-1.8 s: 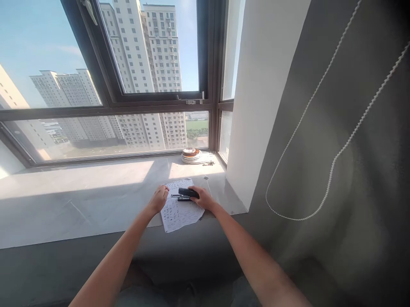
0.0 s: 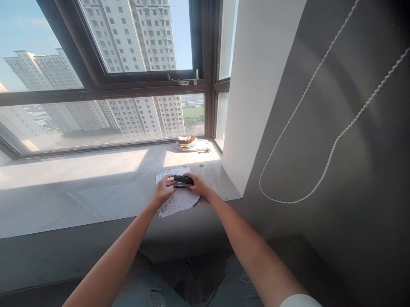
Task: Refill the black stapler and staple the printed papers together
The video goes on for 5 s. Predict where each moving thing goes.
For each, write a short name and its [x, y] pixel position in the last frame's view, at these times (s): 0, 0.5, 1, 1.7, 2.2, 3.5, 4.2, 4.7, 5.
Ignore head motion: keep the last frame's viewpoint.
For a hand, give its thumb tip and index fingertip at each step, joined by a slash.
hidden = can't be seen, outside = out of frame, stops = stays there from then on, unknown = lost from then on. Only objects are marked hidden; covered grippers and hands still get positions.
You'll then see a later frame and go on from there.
black stapler: [183, 181] [194, 173] [194, 180] [192, 179] [189, 179] [192, 180] stops
printed white papers: [177, 194] [173, 196] [168, 192] [171, 198] stops
left hand: [175, 189]/[175, 177] [156, 188]/[156, 183] [150, 188]/[156, 183] [156, 192]/[159, 186] stops
right hand: [186, 185]/[182, 176] [195, 175]/[195, 169] [194, 182]/[192, 177] [192, 179]/[187, 175] [188, 178]/[182, 174] [191, 178]/[184, 175] [192, 181]/[183, 177] [192, 183]/[183, 179] [193, 182]/[186, 176]

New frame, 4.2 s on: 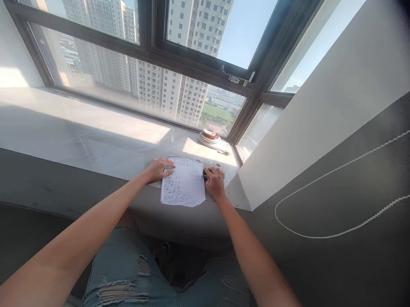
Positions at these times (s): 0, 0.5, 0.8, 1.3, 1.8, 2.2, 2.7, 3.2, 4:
black stapler: [206, 175] [208, 174] [207, 174] [196, 165] [210, 170] [216, 171] [217, 169] [198, 160] [149, 144]
printed white papers: [183, 182] [184, 180] [183, 182] [181, 182] [204, 186] [215, 185] [216, 179] [195, 175] [138, 157]
left hand: [174, 171]/[175, 168] [174, 171]/[175, 168] [173, 171]/[175, 168] [171, 168]/[174, 166] [166, 161]/[169, 161] [167, 161]/[168, 162] [167, 162]/[168, 163] [158, 158]/[162, 159] [110, 154]/[110, 151]
right hand: [210, 174]/[202, 168] [209, 176]/[201, 169] [210, 176]/[205, 167] [198, 169]/[198, 160] [209, 173]/[209, 164] [216, 174]/[214, 166] [217, 173]/[217, 157] [195, 162]/[200, 161] [150, 149]/[160, 145]

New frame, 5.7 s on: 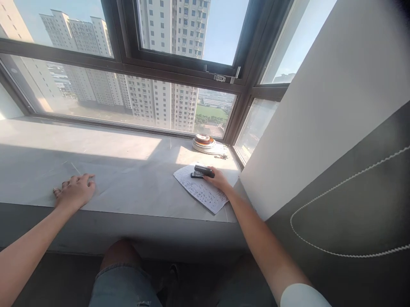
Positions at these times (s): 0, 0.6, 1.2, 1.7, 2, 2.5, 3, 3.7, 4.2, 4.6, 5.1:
black stapler: [206, 174] [197, 173] [152, 164] [144, 175] [167, 186] [195, 179] [201, 180] [201, 184] stops
printed white papers: [205, 189] [191, 191] [144, 182] [139, 195] [166, 205] [188, 197] [194, 195] stops
left hand: [92, 180]/[91, 177] [179, 182]/[180, 177] [103, 177]/[105, 173] [103, 177]/[106, 173] [104, 178]/[106, 174] [176, 182]/[180, 180] [184, 185]/[189, 180] [186, 189]/[185, 181] [185, 188]/[184, 183] [172, 176]/[175, 174] [171, 169]/[167, 163]

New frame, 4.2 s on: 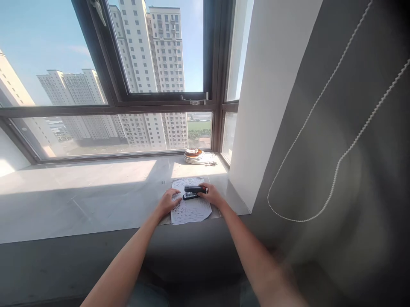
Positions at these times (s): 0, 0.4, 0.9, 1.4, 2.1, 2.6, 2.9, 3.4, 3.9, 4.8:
black stapler: [195, 192] [195, 192] [195, 192] [192, 190] [193, 189] [192, 190] [192, 190] [191, 190] [171, 189] [203, 187]
left hand: [182, 198]/[181, 194] [169, 190]/[171, 187] [168, 185]/[163, 180] [185, 197]/[185, 191] [185, 198]/[184, 192] [185, 199]/[183, 191] [185, 199]/[183, 191] [182, 193]/[178, 186] unknown
right hand: [198, 193]/[197, 188] [198, 196]/[198, 190] [198, 196]/[198, 190] [197, 195]/[196, 188] [201, 189]/[199, 185] [203, 183]/[199, 187] [200, 184]/[197, 188] [192, 193]/[194, 191] [180, 190]/[172, 189] [203, 191]/[206, 190]

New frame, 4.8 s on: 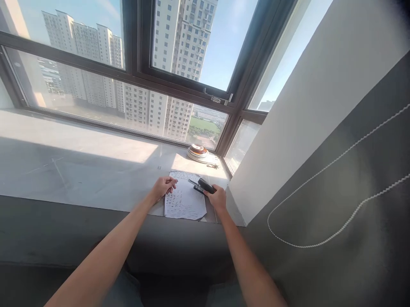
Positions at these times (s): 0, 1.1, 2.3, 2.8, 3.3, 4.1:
black stapler: [205, 187] [216, 199] [192, 192] [193, 192] [195, 191] [192, 197]
left hand: [178, 180]/[176, 185] [180, 183]/[179, 186] [183, 189]/[182, 185] [184, 193]/[183, 187] [183, 191]/[182, 190] [183, 200]/[186, 188]
right hand: [203, 190]/[206, 190] [193, 184]/[194, 181] [189, 195]/[190, 187] [189, 196]/[190, 187] [191, 194]/[192, 185] [187, 202]/[187, 194]

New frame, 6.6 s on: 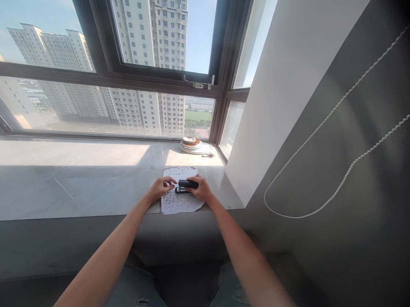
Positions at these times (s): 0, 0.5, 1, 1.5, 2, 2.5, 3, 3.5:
black stapler: [187, 186] [189, 183] [203, 174] [212, 180] [200, 172] [194, 166] [192, 168] [192, 170]
printed white papers: [181, 192] [181, 192] [181, 192] [180, 190] [175, 185] [176, 179] stops
left hand: [177, 185]/[176, 184] [172, 187]/[177, 185] [172, 187]/[176, 186] [179, 186]/[180, 184] [188, 182]/[189, 176] [187, 178]/[191, 168] stops
right hand: [185, 190]/[185, 181] [187, 186]/[188, 178] [201, 175]/[204, 170] [209, 181]/[211, 175] [199, 176]/[198, 172] [189, 165]/[188, 165] [189, 162]/[194, 170] [191, 165]/[194, 172]

